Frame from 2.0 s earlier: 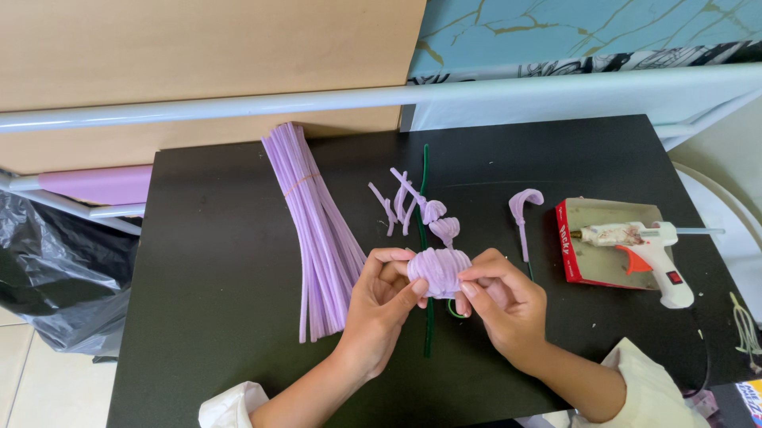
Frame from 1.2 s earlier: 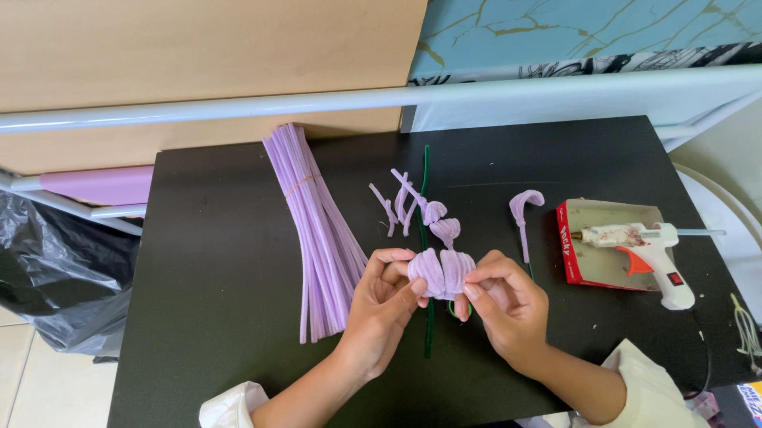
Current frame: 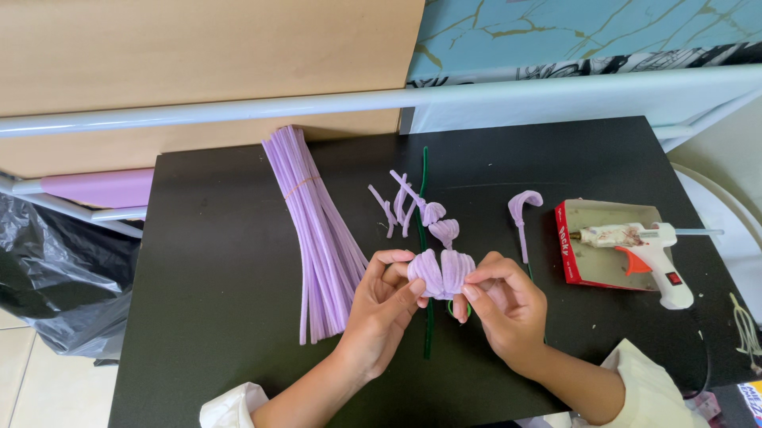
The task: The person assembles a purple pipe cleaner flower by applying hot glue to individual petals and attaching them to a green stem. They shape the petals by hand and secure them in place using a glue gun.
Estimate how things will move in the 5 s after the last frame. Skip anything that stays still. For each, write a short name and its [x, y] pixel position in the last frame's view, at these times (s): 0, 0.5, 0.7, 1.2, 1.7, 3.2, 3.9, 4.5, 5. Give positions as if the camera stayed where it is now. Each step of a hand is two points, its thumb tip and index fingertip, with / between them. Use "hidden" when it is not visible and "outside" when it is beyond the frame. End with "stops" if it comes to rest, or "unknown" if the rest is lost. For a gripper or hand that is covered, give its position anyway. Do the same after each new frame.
purple two-petal pipe cleaner flower: [441, 273] [440, 274] [440, 274] [440, 274] [440, 273] [440, 274] [439, 273] [434, 268] [430, 262]
left hand: [418, 284]/[411, 260] [420, 286]/[413, 261] [420, 285]/[413, 261] [419, 285]/[412, 261] [420, 285]/[413, 261] [421, 286]/[414, 262] [420, 286]/[412, 262] [414, 281]/[406, 256] [408, 278]/[398, 252]
right hand: [469, 289]/[468, 285] [465, 289]/[464, 286] [466, 289]/[465, 285] [466, 290]/[462, 285] [467, 289]/[465, 285] [465, 288]/[462, 284] [467, 291]/[464, 285] [468, 282]/[459, 280] [441, 288]/[433, 281]

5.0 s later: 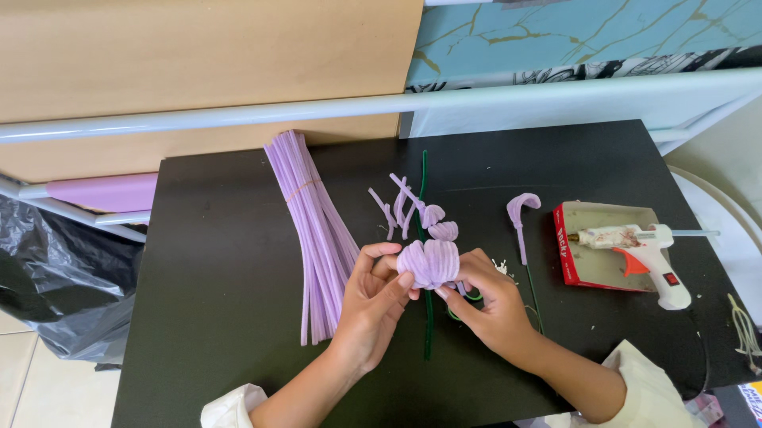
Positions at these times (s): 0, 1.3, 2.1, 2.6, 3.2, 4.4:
purple two-petal pipe cleaner flower: [429, 263] [437, 260] [439, 254] [447, 257] stops
left hand: [408, 278]/[397, 253] [426, 288]/[417, 284] [441, 300]/[432, 294] [438, 299]/[431, 301] [441, 304]/[446, 294] [444, 303]/[446, 295]
right hand: [440, 288]/[432, 281] [438, 294]/[428, 274] [444, 290]/[443, 285] [440, 299]/[441, 289] [442, 296]/[443, 298] [445, 294]/[447, 293]

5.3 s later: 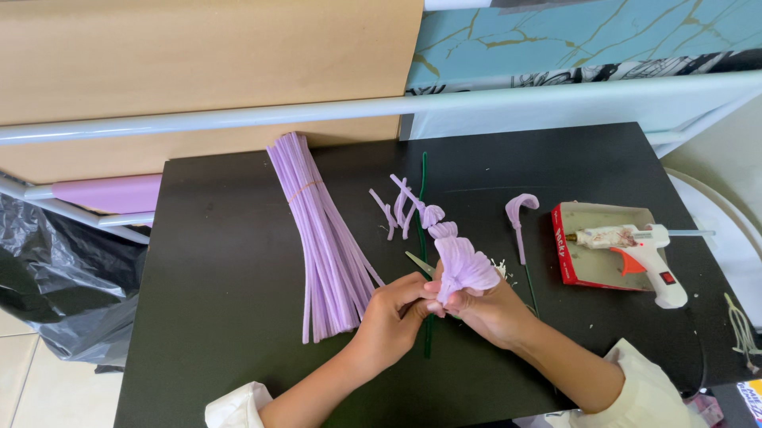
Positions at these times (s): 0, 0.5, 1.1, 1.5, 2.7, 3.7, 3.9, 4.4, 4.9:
purple two-petal pipe cleaner flower: [463, 267] [466, 271] [458, 274] [441, 268] [418, 246] [404, 246] [405, 267] [403, 280] [426, 287]
single purple pipe cleaner petal: [519, 206] [519, 206] [519, 206] [519, 206] [521, 206] [477, 246] [470, 259] [462, 260] [455, 257]
left hand: [441, 298]/[445, 312] [450, 310]/[450, 317] [449, 310]/[449, 310] [435, 299]/[436, 297] [416, 280]/[417, 284] [420, 281]/[423, 278] [427, 288]/[430, 283] [432, 295]/[431, 282] [433, 302]/[434, 298]
right hand: [442, 299]/[434, 295] [453, 305]/[446, 298] [447, 309]/[446, 312] [439, 308]/[431, 277] [498, 228]/[519, 220] [464, 274]/[459, 263] [455, 288]/[450, 274] [450, 286]/[444, 281] [449, 287]/[448, 291]

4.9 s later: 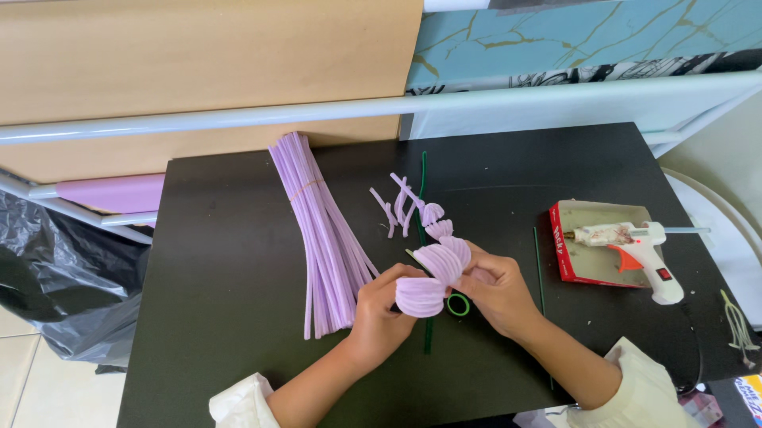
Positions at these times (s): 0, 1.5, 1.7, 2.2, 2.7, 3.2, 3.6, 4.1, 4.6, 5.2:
purple two-petal pipe cleaner flower: [426, 282] [400, 251] [406, 252] [409, 253] [411, 249] [443, 259] [431, 253] [429, 251] [422, 262] [414, 273]
single purple pipe cleaner petal: [455, 252] [454, 257] [460, 259] [464, 267] [463, 271] [482, 298] [472, 290] [463, 287] [460, 308] [456, 318]
white hot glue gun: [631, 241] [631, 241] [640, 236] [668, 239] [734, 229] [585, 258] [533, 251] [528, 249] [513, 258] [508, 265]
left hand: [433, 296]/[435, 292] [424, 281]/[417, 275] [427, 282]/[423, 282] [430, 285]/[426, 289] [427, 285]/[420, 286] [446, 302]/[442, 303] [439, 300]/[441, 295] [433, 298]/[429, 294] [434, 309]/[428, 307] [430, 308]/[433, 303]
right hand: [449, 281]/[448, 286] [642, 267]/[669, 267] [636, 259]/[668, 261] [637, 261]/[669, 272] [668, 246]/[704, 279] [545, 267]/[591, 266] [523, 254]/[541, 244] [524, 261]/[533, 249] [514, 271]/[522, 253] [513, 280]/[521, 268]

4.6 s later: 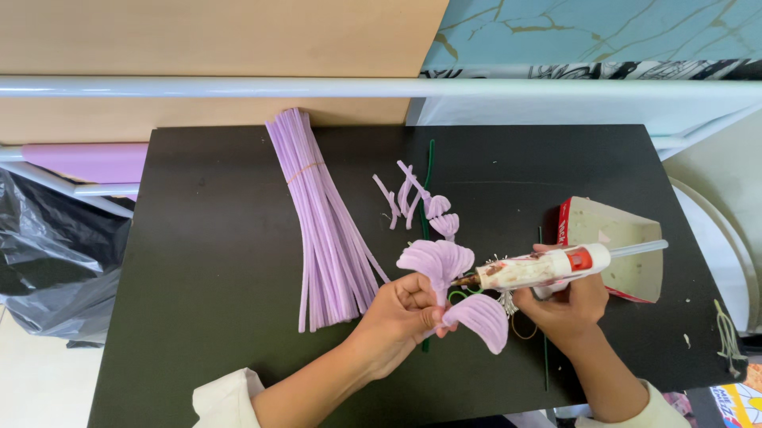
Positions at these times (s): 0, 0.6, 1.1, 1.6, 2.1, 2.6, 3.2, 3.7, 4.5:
purple two-petal pipe cleaner flower: [436, 262] [426, 274] [424, 274] [424, 275] [426, 275] [425, 274] [422, 274] stops
right hand: [526, 274]/[536, 256] [523, 284]/[533, 272] [525, 290]/[523, 270] [523, 288]/[526, 269] [527, 293]/[529, 270] [528, 282]/[532, 277] [522, 288]/[525, 273] [532, 281]/[537, 274] [541, 287]/[544, 289]

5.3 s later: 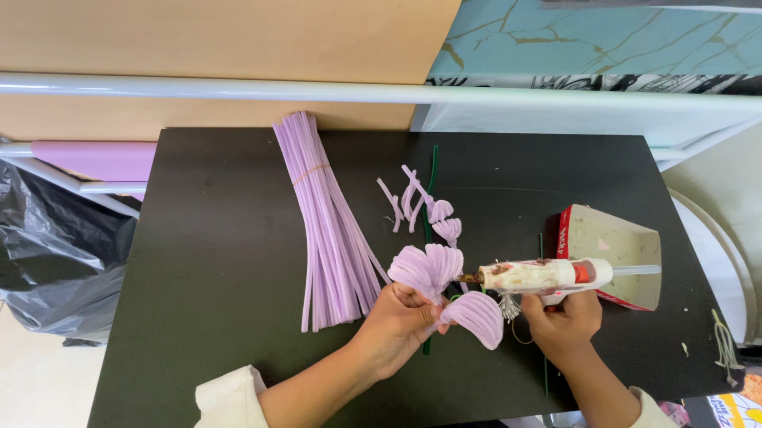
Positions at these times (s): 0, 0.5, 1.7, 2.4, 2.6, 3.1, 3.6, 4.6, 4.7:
white hot glue gun: [550, 278] [554, 276] [552, 276] [559, 271] [555, 268] [537, 245] [676, 238] [657, 271] [657, 271]
left hand: [444, 309]/[443, 315] [443, 309]/[441, 311] [443, 307]/[439, 313] [444, 309]/[440, 316] [445, 309]/[439, 314] [444, 305]/[429, 300] stops
right hand: [542, 289]/[549, 301] [545, 288]/[555, 304] [544, 289]/[554, 304] [528, 280]/[550, 271] [519, 282]/[546, 268] [513, 279]/[521, 274] [655, 261]/[633, 238] [596, 312]/[600, 308] [543, 339]/[540, 330]

